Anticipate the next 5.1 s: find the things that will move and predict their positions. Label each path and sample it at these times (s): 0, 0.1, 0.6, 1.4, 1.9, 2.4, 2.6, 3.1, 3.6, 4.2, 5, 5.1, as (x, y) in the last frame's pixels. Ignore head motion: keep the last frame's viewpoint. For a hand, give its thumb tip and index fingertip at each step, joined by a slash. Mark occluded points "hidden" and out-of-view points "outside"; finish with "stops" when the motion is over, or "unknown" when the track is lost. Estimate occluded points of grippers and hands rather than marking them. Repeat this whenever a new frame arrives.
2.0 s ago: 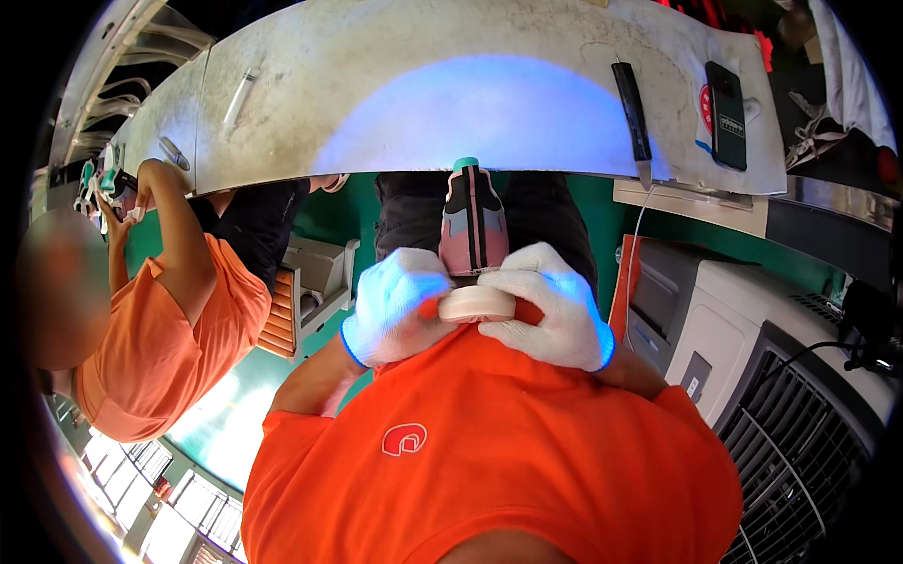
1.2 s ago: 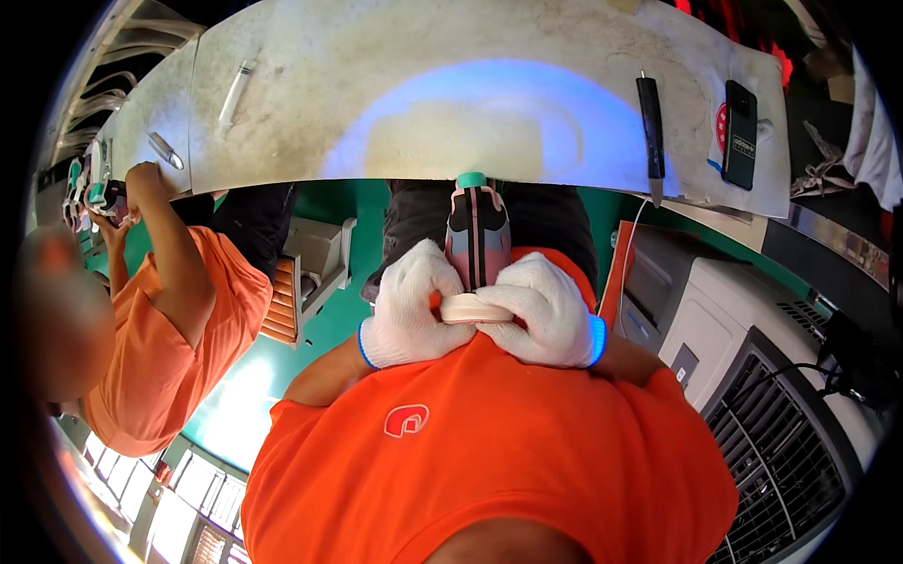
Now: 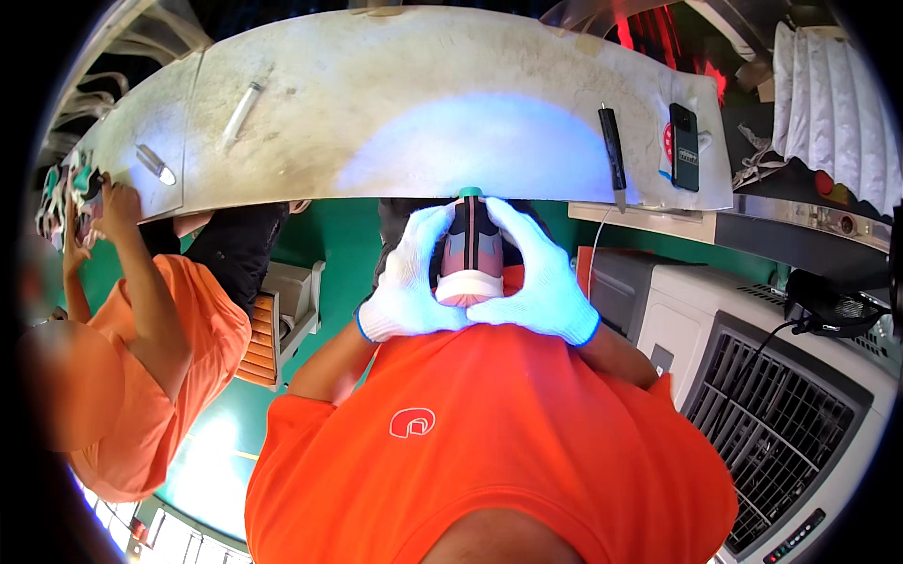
pink, grey and black sneaker with white sole on a green last: (471, 254) (473, 253) (564, 240) (579, 247) (415, 210) (419, 203) (414, 200) (409, 183) (417, 179) (457, 186) (402, 199) (399, 197)
black-handled knife: (614, 155) (614, 155) (614, 155) (614, 155) (564, 121) (528, 157) (505, 149) (488, 147) (506, 154) (503, 165) (498, 180) (497, 179)
left hand: (476, 307)/(455, 210) (482, 304)/(458, 208) (566, 299)/(569, 194) (580, 294)/(588, 250) (408, 308)/(284, 190) (413, 308)/(345, 153) (419, 292)/(363, 131) (426, 272)/(377, 107) (424, 265)/(404, 122) (435, 280)/(396, 154) (420, 278)/(386, 159) (423, 279)/(377, 161)
right hand: (471, 308)/(492, 205) (473, 309)/(490, 201) (560, 338)/(591, 175) (540, 329)/(581, 199) (553, 124)/(584, 92) (544, 54)/(515, 81) (564, 26)/(500, 43) (559, 37)/(511, 58) (584, 52)/(548, 58) unknown

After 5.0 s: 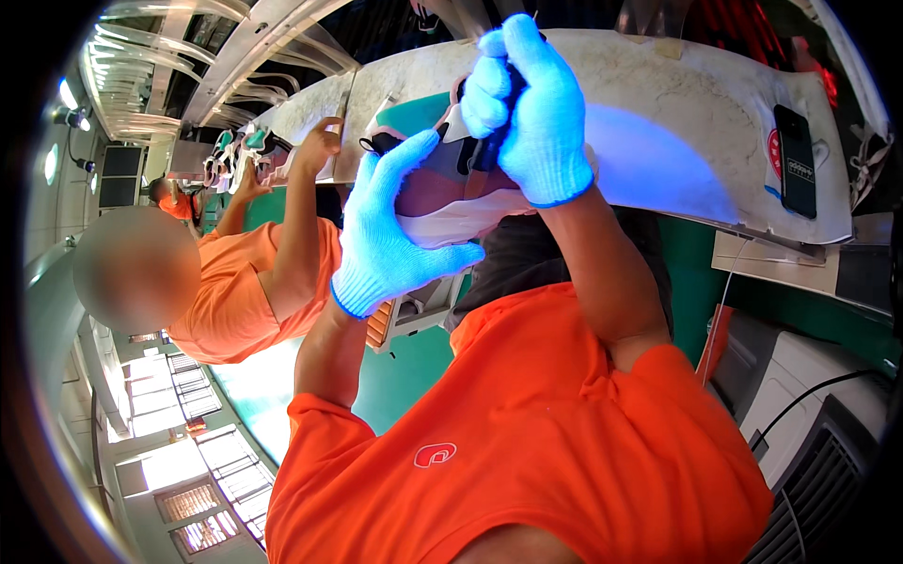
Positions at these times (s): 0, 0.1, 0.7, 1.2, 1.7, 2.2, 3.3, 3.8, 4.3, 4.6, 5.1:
pink, grey and black sneaker with white sole on a green last: (449, 175) (447, 173) (442, 182) (459, 182) (448, 188) (446, 177) (462, 148) (473, 136) (547, 132) (540, 133) (563, 130)
black-handled knife: (487, 148) (483, 147) (474, 153) (514, 146) (494, 156) (499, 147) (521, 108) (666, 178) (663, 146) (649, 132) (658, 152)
left hand: (467, 249)/(430, 141) (467, 248)/(427, 143) (470, 250)/(422, 157) (463, 249)/(413, 162) (451, 250)/(405, 168) (442, 213)/(403, 151) (472, 180)/(428, 112) (530, 180)/(552, 115) (474, 152)/(462, 106) (481, 189)/(462, 98) (554, 172)/(576, 69)
right hand: (523, 20)/(483, 48) (527, 25)/(485, 57) (514, 34)/(493, 63) (565, 39)/(514, 74) (516, 60)/(491, 88) (537, 59)/(501, 83) (507, 51)/(515, 83) (665, 126)/(663, 126) (596, 86)/(603, 95) (578, 72)/(591, 86) (617, 74)/(621, 93)

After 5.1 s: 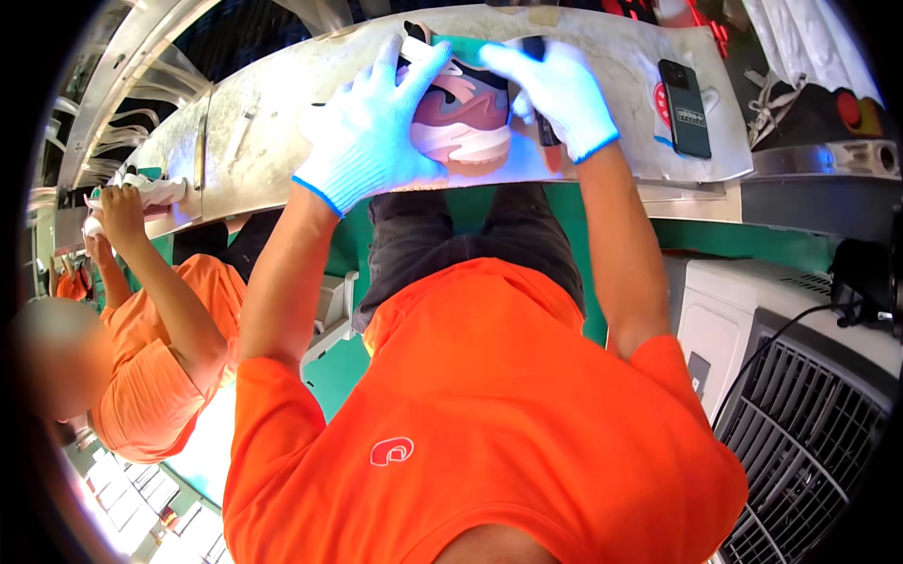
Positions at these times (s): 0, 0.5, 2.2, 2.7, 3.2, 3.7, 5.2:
pink, grey and black sneaker with white sole on a green last: (437, 113) (429, 111) (431, 136) (432, 137) (428, 128) (426, 129) (416, 127)
black-handled knife: (543, 120) (496, 89) hidden (525, 162) (523, 143) (544, 165) (569, 97)
left hand: (432, 157)/(449, 45) (443, 157)/(451, 49) (397, 187)/(365, 96) (454, 176)/(399, 90) (469, 168)/(404, 83) (449, 175)/(397, 85) (328, 141)/(330, 130)
right hand: (495, 45)/(499, 65) (523, 16)/(503, 34) (449, 178)/(486, 130) (482, 192)/(501, 164) (471, 183)/(489, 149) (491, 144)/(482, 124) (458, 131)/(472, 95)

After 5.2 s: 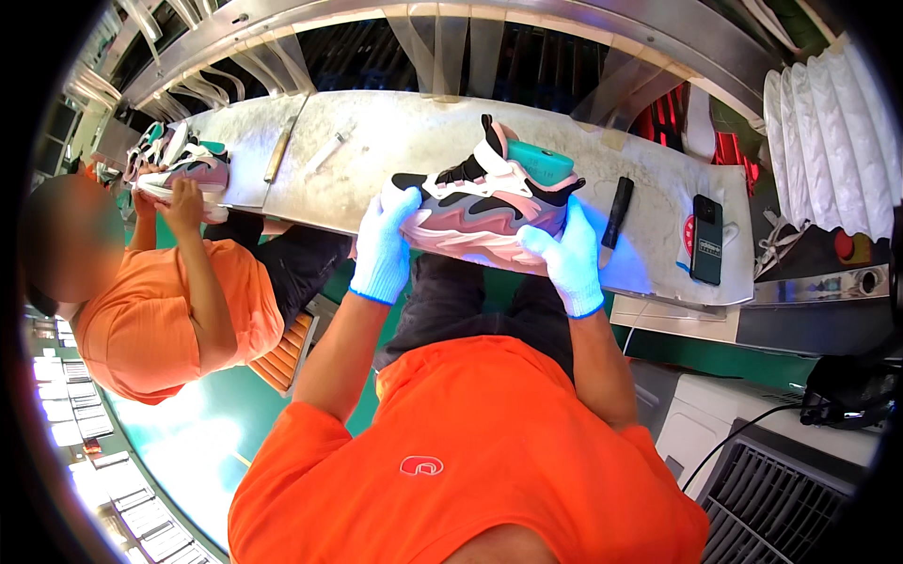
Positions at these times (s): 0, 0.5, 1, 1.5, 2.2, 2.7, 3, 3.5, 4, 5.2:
pink, grey and black sneaker with white sole on a green last: (487, 209) (484, 198) (467, 237) (474, 277) (462, 195) (406, 221) (459, 208) (478, 198) (491, 191) (493, 188)
black-handled knife: (617, 220) (617, 220) (617, 220) (617, 220) (617, 220) (617, 220) (617, 220) (589, 201) (559, 181) (547, 160)
left hand: (408, 195)/(409, 183) (403, 171)/(397, 173) (399, 224)/(375, 175) (442, 290)/(432, 213) (359, 172)/(384, 167) (312, 215)/(351, 204) (391, 204)/(386, 186) (470, 257)/(485, 138) (475, 241)/(504, 145) (480, 228)/(508, 162)
right hand: (523, 224)/(539, 194) (550, 190)/(538, 195) (511, 282)/(529, 220) (538, 294)/(548, 253) (521, 147)/(515, 165) (423, 171)/(436, 185) (494, 163)/(498, 172) (583, 185)/(625, 158) (585, 130)/(574, 140) (568, 124)/(557, 138)

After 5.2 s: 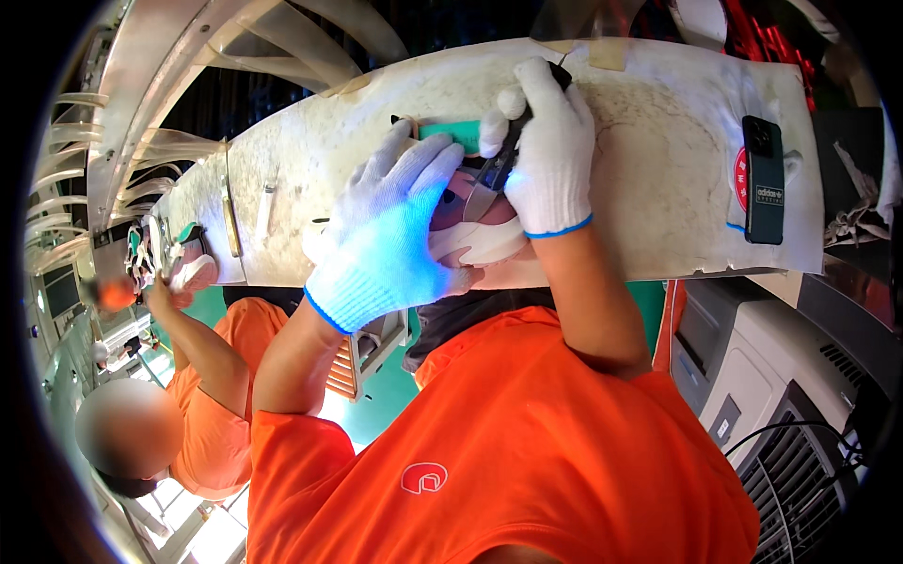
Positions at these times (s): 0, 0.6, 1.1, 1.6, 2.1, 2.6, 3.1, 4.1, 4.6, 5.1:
pink, grey and black sneaker with white sole on a green last: (451, 200) (449, 201) (452, 203) (443, 191) (442, 197) (438, 195) (432, 179) (434, 247) outside hidden
black-handled knife: (508, 148) (504, 155) (493, 160) (480, 139) (489, 164) (572, 136) (563, 271) (641, 251) stops
left hand: (453, 256)/(459, 155) (454, 256)/(461, 146) (466, 257)/(463, 158) (442, 250)/(406, 113) (444, 261)/(406, 124) (448, 253)/(391, 136) (417, 227)/(399, 139) (415, 285)/(382, 236) (378, 198)/(357, 178) (384, 203)/(365, 187)
right hand: (531, 62)/(519, 91) (528, 59)/(524, 89) (492, 59)/(489, 86) (445, 37)/(458, 58) (471, 37)/(475, 67) (546, 33)/(551, 60) (519, 227)/(546, 211) (471, 278)/(459, 207) (741, 278)/(768, 159) unknown

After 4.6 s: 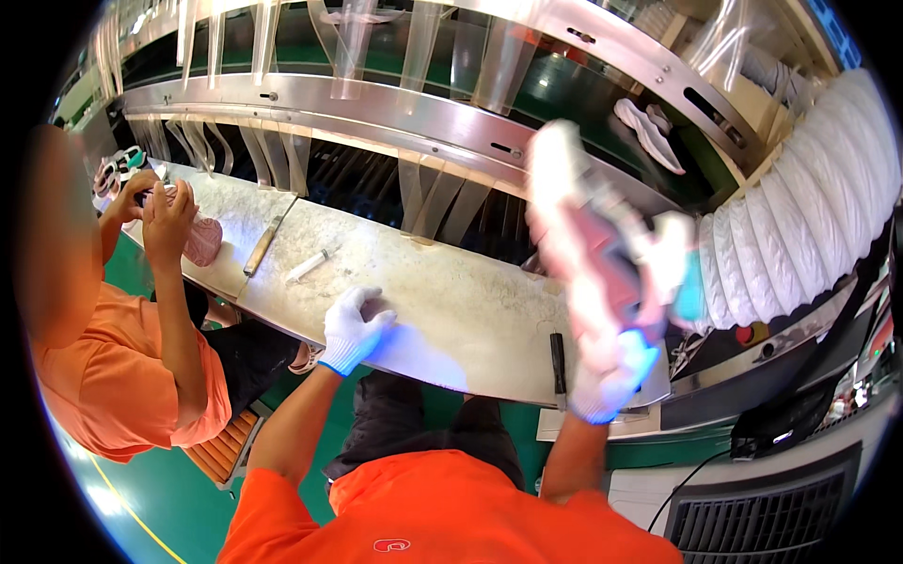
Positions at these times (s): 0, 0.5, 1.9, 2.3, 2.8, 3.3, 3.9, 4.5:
pink, grey and black sneaker with white sole on a green last: (604, 247) outside hidden hidden hidden hidden hidden hidden
soleless sneaker upper on a green last: hidden hidden (531, 245) (402, 304) (408, 324) (410, 324) (423, 314) (483, 342)
white shoe sole with pink tread: (649, 135) (649, 135) (649, 135) (649, 135) (630, 124) (540, 277) (480, 339) (515, 418)
left hand: (387, 314)/(376, 295) (395, 317)/(386, 301) (406, 316)/(392, 291) (432, 325)/(426, 313) (430, 364)/(388, 306) (427, 359)/(390, 309) (412, 365)/(424, 348) (489, 391)/(482, 377)
right hand: (608, 313)/(614, 292) (605, 6)/(612, 10) (563, 242)/(544, 243) (546, 235)/(573, 201) (631, 146)/(641, 146) (519, 371)/(526, 370) (483, 395)/(490, 376) (523, 390)/(525, 368)

